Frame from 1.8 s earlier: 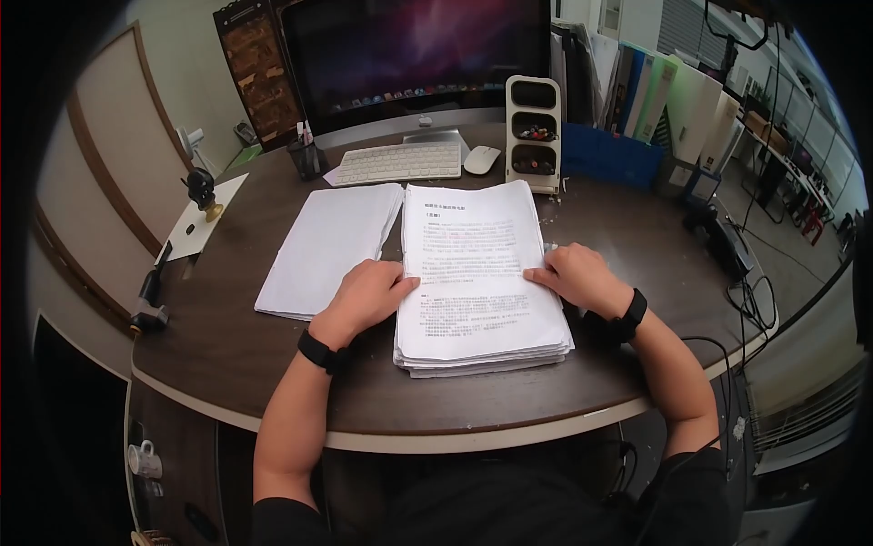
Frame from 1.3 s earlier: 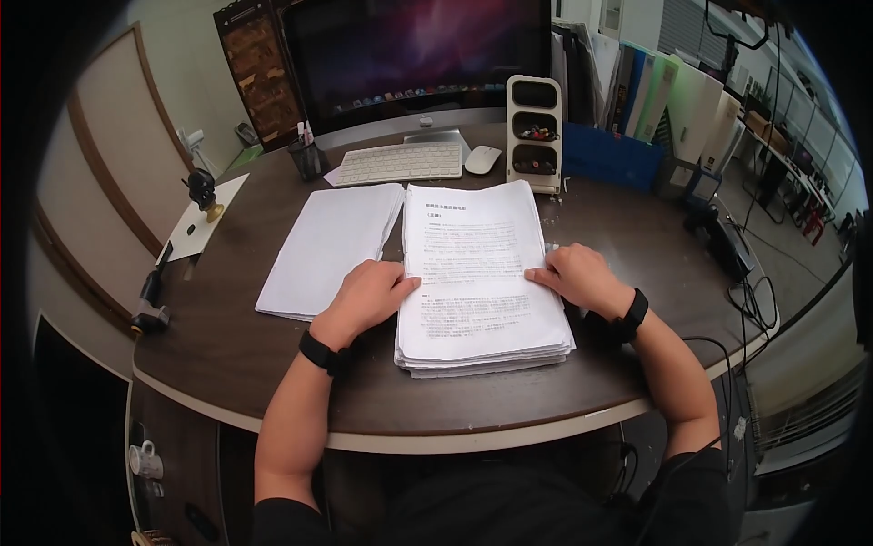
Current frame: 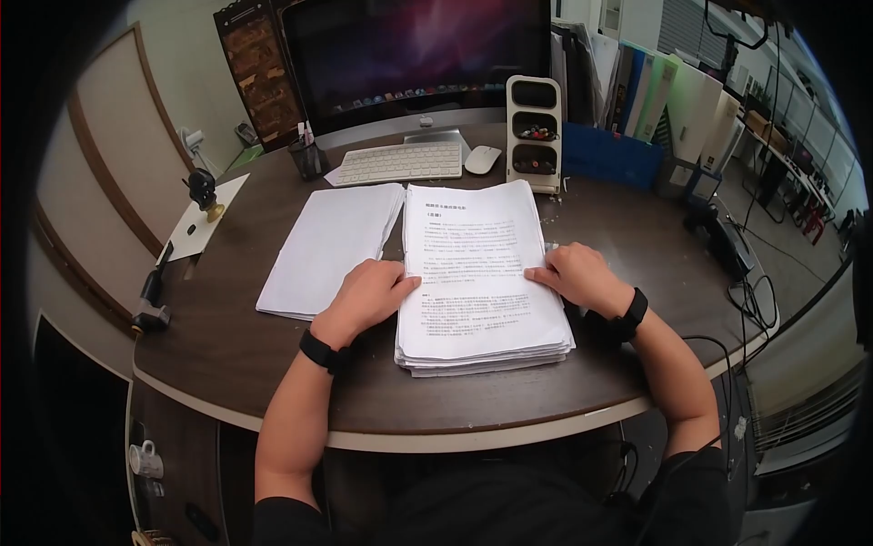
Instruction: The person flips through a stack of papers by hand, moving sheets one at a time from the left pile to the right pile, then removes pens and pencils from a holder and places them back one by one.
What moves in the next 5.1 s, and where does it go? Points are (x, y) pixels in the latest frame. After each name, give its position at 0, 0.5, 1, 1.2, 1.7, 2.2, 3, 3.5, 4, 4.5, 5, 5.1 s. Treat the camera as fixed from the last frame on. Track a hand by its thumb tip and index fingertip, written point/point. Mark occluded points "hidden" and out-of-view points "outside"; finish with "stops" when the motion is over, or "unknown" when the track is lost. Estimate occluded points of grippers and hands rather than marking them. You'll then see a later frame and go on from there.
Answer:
left hand: (416, 279)/(394, 291) (417, 280)/(393, 290) (413, 270)/(389, 282) (394, 251)/(372, 260) (378, 281)/(362, 281) (360, 273)/(358, 276) stops

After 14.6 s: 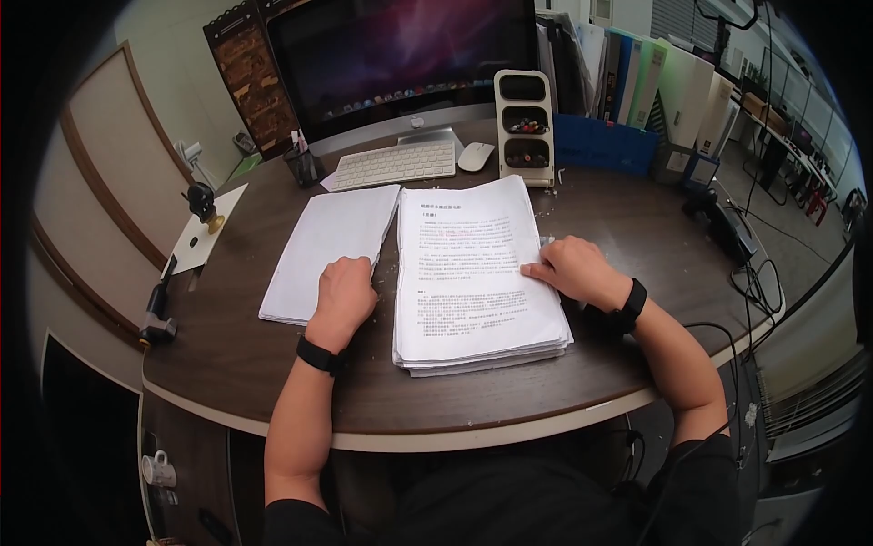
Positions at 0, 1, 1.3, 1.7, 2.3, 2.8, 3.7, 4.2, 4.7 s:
paper sheet with a car screenshot printed on one side: (330, 250) (330, 250) (330, 250) (332, 250) (360, 147) (476, 261) (478, 266) stops
left hand: (358, 281)/(359, 278) (358, 279)/(359, 278) (358, 280)/(359, 278) (354, 275)/(355, 274) (311, 221)/(278, 190) (414, 277)/(416, 264) (415, 289)/(409, 285) (417, 293)/(410, 288) (411, 285)/(405, 285)
right hand: (525, 269)/(553, 272) (525, 269)/(553, 272) (526, 269)/(554, 272) (527, 269)/(554, 273) (525, 269)/(554, 272) (540, 267)/(550, 268) (553, 264)/(556, 267) (547, 238)/(559, 265) (520, 280)/(534, 266)

